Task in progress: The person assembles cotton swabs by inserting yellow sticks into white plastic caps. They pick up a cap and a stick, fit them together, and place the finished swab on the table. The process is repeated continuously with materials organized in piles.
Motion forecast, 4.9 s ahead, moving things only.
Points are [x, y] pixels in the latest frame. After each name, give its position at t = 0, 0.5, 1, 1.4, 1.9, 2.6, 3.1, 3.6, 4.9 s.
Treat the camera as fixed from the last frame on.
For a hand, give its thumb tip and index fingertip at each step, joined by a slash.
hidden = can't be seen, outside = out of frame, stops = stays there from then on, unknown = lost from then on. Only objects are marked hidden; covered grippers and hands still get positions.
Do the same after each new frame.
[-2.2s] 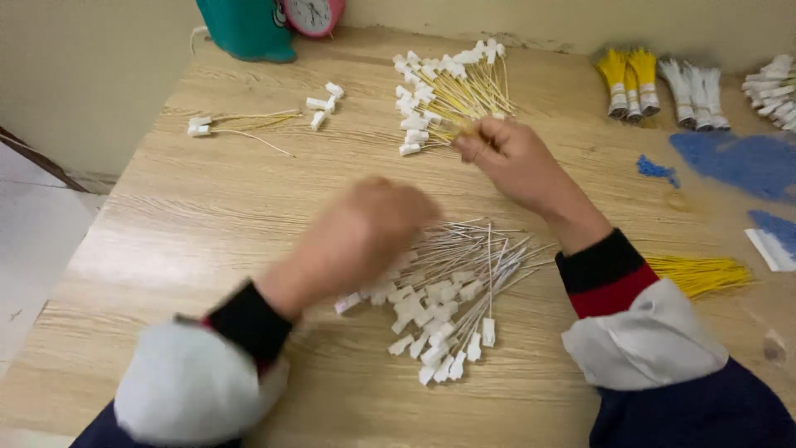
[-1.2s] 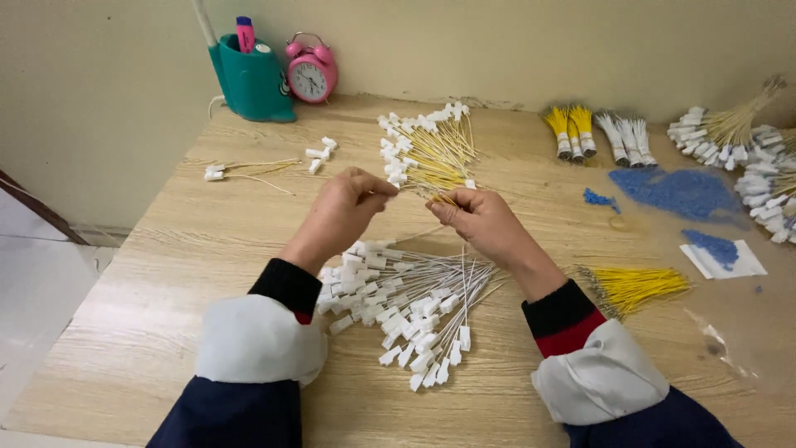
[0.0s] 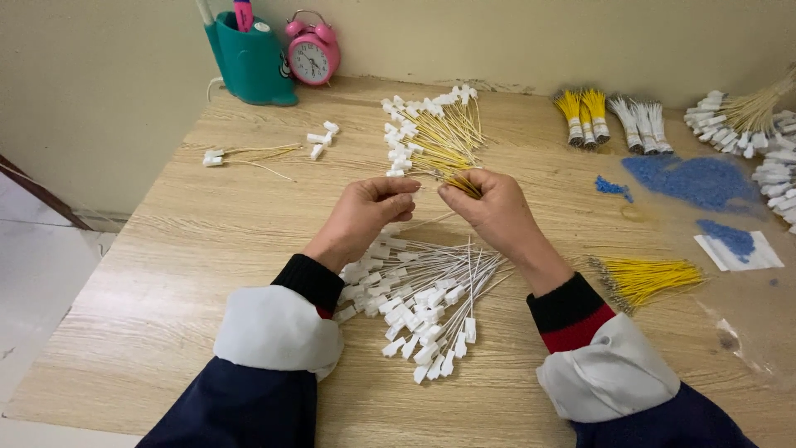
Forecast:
bunch of yellow sticks: [461, 184] [459, 182] [459, 185] [459, 184] [460, 183] [452, 187] [443, 185] [481, 172] [451, 194]
white plastic cap with stem: [414, 189] [411, 191] [410, 193] [409, 192] [410, 192] [414, 194] [417, 193] [382, 185] [393, 174]
white plastic cap with stem: hidden hidden hidden hidden hidden hidden [394, 230] [394, 230] [406, 202]
left hand: [411, 197]/[418, 183] [401, 185]/[413, 180] [400, 182]/[412, 181] [400, 183]/[411, 180] [400, 183]/[411, 180] [406, 186]/[413, 184] [410, 185]/[415, 183] [392, 192]/[393, 176] [411, 201]/[411, 199]
right hand: [441, 191]/[441, 192] [448, 197]/[445, 197] [447, 197]/[446, 200] [450, 194]/[447, 200] [448, 192]/[446, 198] [443, 194]/[439, 201] [435, 195]/[431, 197] [476, 177]/[482, 186] [432, 206]/[434, 205]

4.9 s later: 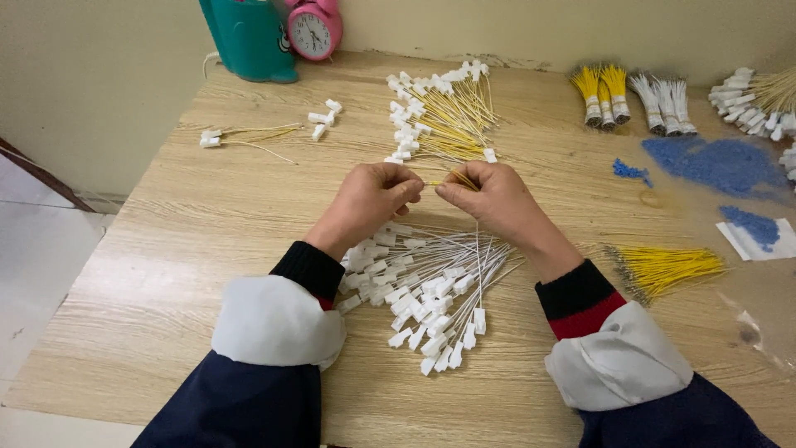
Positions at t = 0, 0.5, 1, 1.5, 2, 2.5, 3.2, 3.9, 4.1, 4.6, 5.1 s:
bunch of yellow sticks: [461, 178] [464, 170] [468, 164] [467, 167] [466, 170] [462, 170] [523, 167] [474, 127] [461, 130] [491, 300] [457, 176]
white plastic cap with stem: [414, 185] [418, 173] [414, 177] [413, 179] [417, 178] [430, 180] [406, 167] [389, 161] stops
white plastic cap with stem: [479, 320] [479, 320] [479, 320] [479, 320] [479, 320] [479, 320] [479, 320] [479, 320] [479, 320] [478, 316] [430, 187]
white cap with yellow stick: [490, 156] [490, 156] [490, 156] [490, 156] [490, 156] [490, 156] [490, 156] [474, 134] hidden hidden hidden
left hand: [419, 185]/[419, 183] [421, 177]/[421, 176] [416, 185]/[422, 166] [406, 179]/[417, 167] [408, 179]/[419, 168] [421, 179]/[431, 169] [391, 180]/[399, 159] [386, 205]/[387, 191] [409, 208]/[408, 197] [427, 237]/[424, 222] [443, 199]/[442, 167]
right hand: [441, 190]/[443, 189] [439, 175]/[446, 181] [444, 178]/[445, 173] [448, 185]/[447, 179] [446, 187]/[443, 182] [446, 186]/[442, 182] [509, 180]/[518, 185] [461, 150]/[472, 150] [442, 139]/[447, 144] [486, 319]/[474, 311] [433, 192]/[432, 184]

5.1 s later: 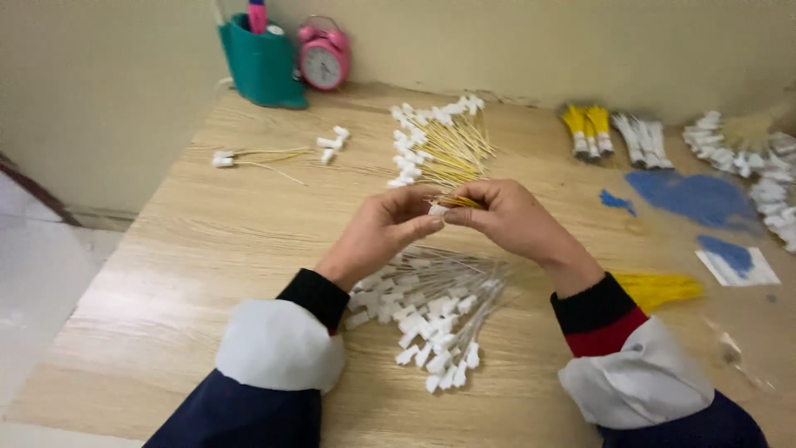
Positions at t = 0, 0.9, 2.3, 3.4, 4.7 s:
white plastic cap with stem: [438, 212] [414, 202] stops
left hand: [450, 223]/[448, 193] [413, 203]/[417, 188] [415, 200]/[420, 196] [410, 205]/[417, 186] [409, 202]/[413, 187]
right hand: [441, 216]/[439, 208] [445, 203]/[444, 199] [440, 206]/[440, 205] [449, 200]/[447, 200] [447, 204]/[447, 202]

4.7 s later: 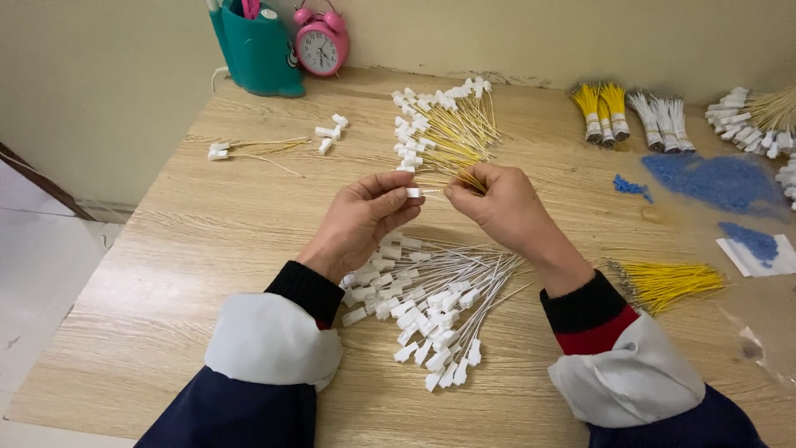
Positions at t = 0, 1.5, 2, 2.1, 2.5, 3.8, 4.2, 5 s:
bunch of yellow sticks: [470, 180] [450, 181] [499, 155] [484, 162] [457, 206] [467, 208] [477, 191] [468, 187]
white plastic cap with stem: hidden [409, 243] [409, 243] [409, 243] [413, 243] [433, 210] [426, 201] [421, 193]
left hand: [408, 192]/[412, 177] [412, 186]/[415, 172] [399, 189]/[408, 169] [397, 207]/[406, 191] [402, 241]/[403, 234] [437, 216]/[441, 201] [424, 206]/[429, 189] [415, 195]/[420, 178]
right hand: [448, 195]/[447, 192] [437, 193]/[432, 196] [491, 160]/[488, 177] [479, 168]/[474, 180] [458, 207]/[452, 221] [446, 214]/[448, 208] [460, 196]/[459, 196] [454, 192]/[452, 191]

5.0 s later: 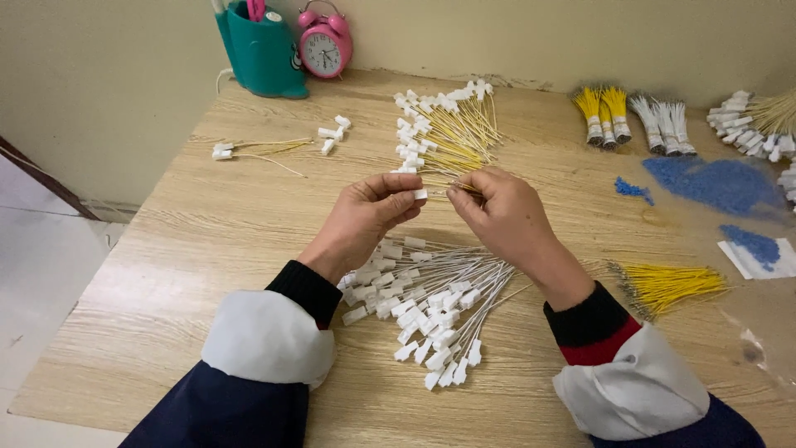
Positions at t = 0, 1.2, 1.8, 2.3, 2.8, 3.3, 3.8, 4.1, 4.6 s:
bunch of yellow sticks: [468, 188] [460, 190] [457, 194] [450, 193] [477, 172] [443, 202] [439, 204] [444, 203] [465, 196]
left hand: [415, 196]/[419, 179] [413, 200]/[415, 181] [416, 202]/[417, 182] [422, 201]/[420, 179] [422, 236]/[425, 220] [419, 242]/[422, 237] [429, 214]/[428, 204] [427, 211]/[429, 207] [377, 218]/[386, 204]
right hand: [453, 193]/[452, 192] [451, 197]/[450, 196] [444, 201]/[445, 199] [442, 198]/[440, 202] [471, 178]/[474, 183] [444, 210]/[440, 212] [438, 208]/[430, 209] [440, 212]/[437, 208] [453, 205]/[449, 202]

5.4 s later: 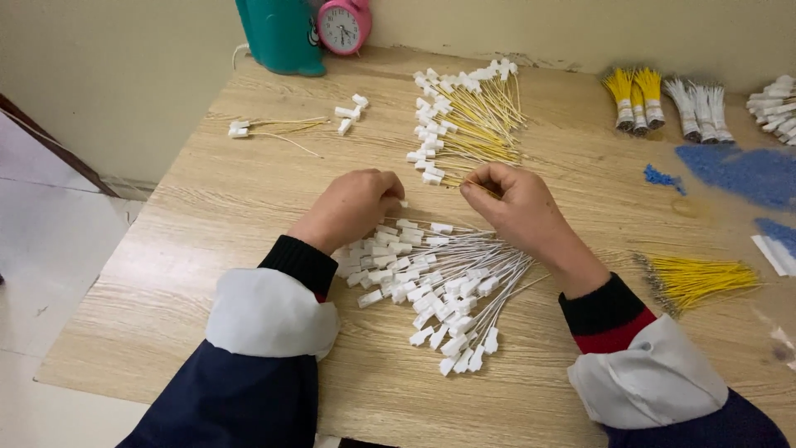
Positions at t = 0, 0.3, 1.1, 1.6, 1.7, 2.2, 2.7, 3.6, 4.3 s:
bunch of yellow sticks: [478, 187] [482, 183] [483, 177] [483, 176] [479, 179] [473, 184] [471, 169] [455, 195] [468, 173]
white plastic cap with stem: [402, 203] [428, 179] [435, 180] [438, 180] [439, 180] [446, 184] [448, 170] stops
left hand: [397, 202]/[400, 194] [427, 193]/[429, 171] [431, 183]/[438, 169] [429, 180]/[441, 168] [431, 181]/[442, 170] [438, 183]/[448, 173] [430, 209]/[431, 176] [384, 206]/[394, 195] [397, 183]/[402, 172]
right hand: [466, 193]/[462, 191] [467, 186]/[466, 181] [474, 180]/[469, 175] [471, 180]/[469, 177] [470, 184]/[467, 180] [465, 186]/[462, 184] [472, 178]/[468, 172] [455, 204]/[450, 203] [464, 181]/[461, 177]

